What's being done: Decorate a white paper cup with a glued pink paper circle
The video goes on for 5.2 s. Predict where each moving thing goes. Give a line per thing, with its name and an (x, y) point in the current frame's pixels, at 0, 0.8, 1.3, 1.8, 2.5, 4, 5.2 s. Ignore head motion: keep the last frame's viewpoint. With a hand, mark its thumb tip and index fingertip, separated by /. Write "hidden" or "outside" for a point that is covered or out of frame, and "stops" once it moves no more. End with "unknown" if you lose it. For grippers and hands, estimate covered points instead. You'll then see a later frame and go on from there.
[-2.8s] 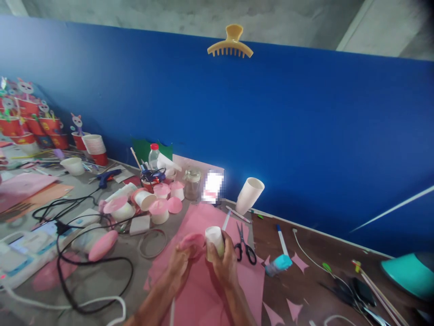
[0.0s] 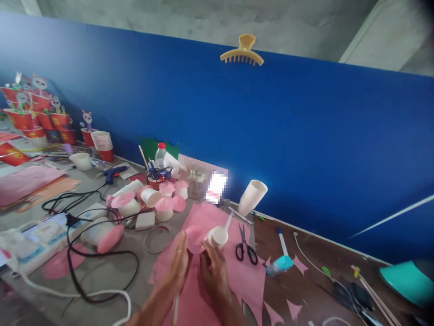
thin roll of double-sided tape: (157, 239) (157, 239) (159, 239) (177, 223) (200, 250) (192, 240) (199, 242)
right hand: (205, 255)/(199, 242) (203, 255)/(199, 241) (203, 254)/(198, 244) (205, 251)/(203, 240) (217, 249)/(206, 258) (200, 251)/(197, 255) (206, 255)/(204, 259)

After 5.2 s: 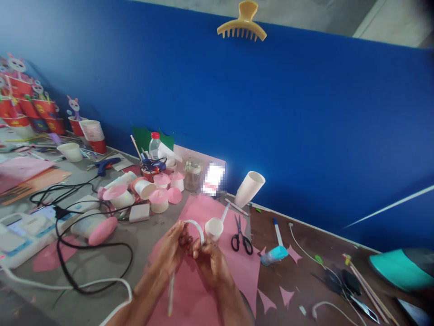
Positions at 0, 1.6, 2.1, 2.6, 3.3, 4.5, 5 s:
thin roll of double-sided tape: (193, 235) (186, 231) (197, 229) (200, 228) (196, 235) (194, 242) (193, 242)
left hand: (186, 222)/(185, 230) (180, 216)/(180, 223) (188, 242)/(190, 228) (194, 241)/(199, 245) (192, 235)/(193, 238) (192, 232)/(194, 238) (184, 225)/(185, 232)
right hand: (200, 247)/(198, 251) (197, 249)/(187, 241) (197, 244)/(189, 250) (198, 244)/(191, 249) (191, 246)/(187, 256) (198, 241)/(194, 256) (206, 235)/(204, 252)

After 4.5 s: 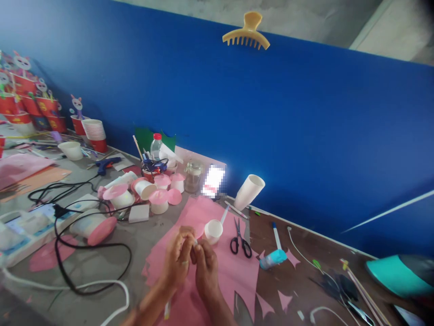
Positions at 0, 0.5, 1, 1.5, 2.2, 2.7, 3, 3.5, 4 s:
thin roll of double-sided tape: (195, 244) (193, 243) (188, 242) (172, 239) (167, 240) stops
left hand: (193, 234)/(194, 240) (185, 226)/(186, 233) (156, 218)/(155, 208) (168, 231)/(174, 221) (195, 242)/(205, 233) (198, 247)/(212, 236) (199, 244)/(210, 237) (198, 244)/(210, 235) (200, 241)/(208, 240)
right hand: (198, 243)/(195, 257) (206, 237)/(204, 254) (191, 250)/(187, 257) (181, 258)/(170, 260) (207, 239)/(203, 242) stops

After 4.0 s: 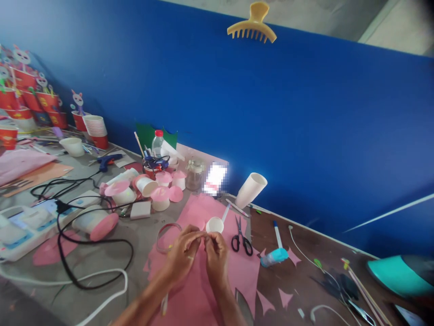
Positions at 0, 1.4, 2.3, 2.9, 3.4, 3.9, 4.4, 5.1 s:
pink paper circle: (196, 230) (196, 230) (196, 230) (196, 230) (196, 230) (196, 230) (207, 231) (202, 233)
small piece of white tape: (205, 234) (205, 237) (199, 235) (196, 233) (200, 234) (211, 227) (219, 224) (219, 225)
right hand: (208, 236)/(204, 242) (209, 238)/(205, 242) (207, 235)/(203, 238) (205, 235)/(202, 243) (205, 236)/(202, 245) (210, 236)/(212, 229) (214, 236)/(218, 226) (214, 234)/(216, 230)

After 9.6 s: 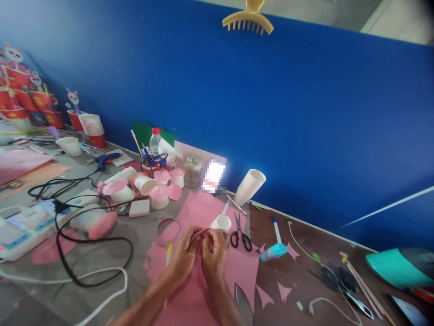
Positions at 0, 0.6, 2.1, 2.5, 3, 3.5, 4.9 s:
left hand: (204, 235)/(205, 234) (204, 237)/(201, 238) (199, 235)/(199, 227) (198, 235)/(199, 227) unknown
right hand: (208, 235)/(203, 237) (208, 232)/(204, 235) (205, 232)/(202, 235) (206, 233)/(202, 238) (208, 231)/(204, 238) (203, 233)/(201, 236) (219, 230)/(218, 231)

